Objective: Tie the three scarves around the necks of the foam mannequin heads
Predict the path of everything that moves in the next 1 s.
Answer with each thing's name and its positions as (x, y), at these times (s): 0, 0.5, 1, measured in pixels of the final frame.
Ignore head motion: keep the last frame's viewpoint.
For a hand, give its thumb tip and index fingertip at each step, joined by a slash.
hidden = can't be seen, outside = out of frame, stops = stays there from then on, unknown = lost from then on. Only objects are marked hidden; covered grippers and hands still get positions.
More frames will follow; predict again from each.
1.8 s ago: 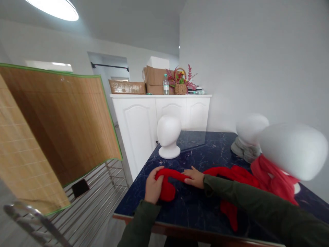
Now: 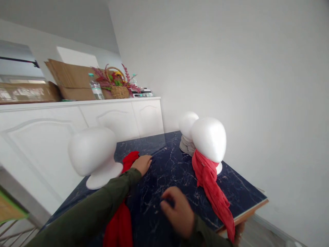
white foam mannequin head: (209, 144) (211, 144) (182, 167)
bright red scarf: (121, 202) (119, 222) (119, 222)
coral pink scarf: (210, 181) (212, 184) (182, 228)
right hand: (167, 203)/(165, 197) (222, 157)/(215, 157) (194, 185)/(189, 180)

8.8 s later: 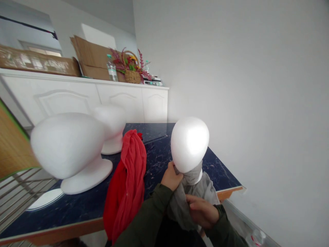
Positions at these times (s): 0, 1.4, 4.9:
white foam mannequin head: (190, 148) (182, 159) (182, 159)
gray scarf: (188, 189) (182, 192) (173, 84)
left hand: (181, 173)/(177, 164) (176, 182)/(177, 185) (95, 84)/(87, 76)
right hand: (191, 203)/(181, 202) (190, 170)/(181, 171) (222, 63)/(202, 78)

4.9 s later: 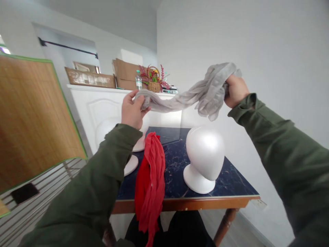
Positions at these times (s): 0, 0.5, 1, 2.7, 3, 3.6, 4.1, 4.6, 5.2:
white foam mannequin head: (204, 158) (204, 158) (204, 158) (61, 180) (80, 173) (85, 167) stops
gray scarf: (195, 96) (150, 184) hidden (149, 172) stops
left hand: (143, 98)/(139, 92) (155, 127)/(155, 127) unknown
right hand: (237, 81)/(221, 93) (152, 221)/(146, 202) (171, 187)/(171, 188) (104, 208)/(102, 183) (110, 198)/(112, 178) (113, 198)/(118, 175) (178, 180)/(177, 171) (183, 184)/(179, 175) (184, 184)/(180, 176)

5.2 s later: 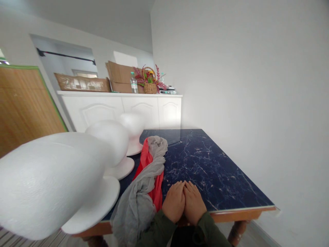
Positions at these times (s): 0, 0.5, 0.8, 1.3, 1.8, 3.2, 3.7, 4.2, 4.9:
white foam mannequin head: (133, 130) (133, 130) (133, 130) (133, 130) (133, 130) hidden hidden (180, 109) (202, 140)

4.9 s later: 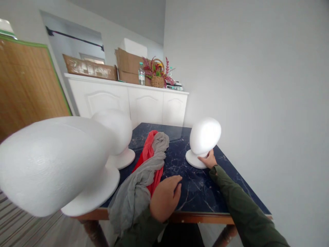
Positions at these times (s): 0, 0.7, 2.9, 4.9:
white foam mannequin head: (204, 141) (201, 141) (193, 157) (193, 157)
gray scarf: (143, 175) (148, 170) (217, 177) (179, 141)
left hand: (178, 185)/(181, 177) (149, 167)/(146, 170) (169, 170)/(172, 170) (166, 132)/(163, 130)
right hand: (199, 157)/(208, 147) (197, 160)/(203, 150) (219, 170)/(214, 169) unknown

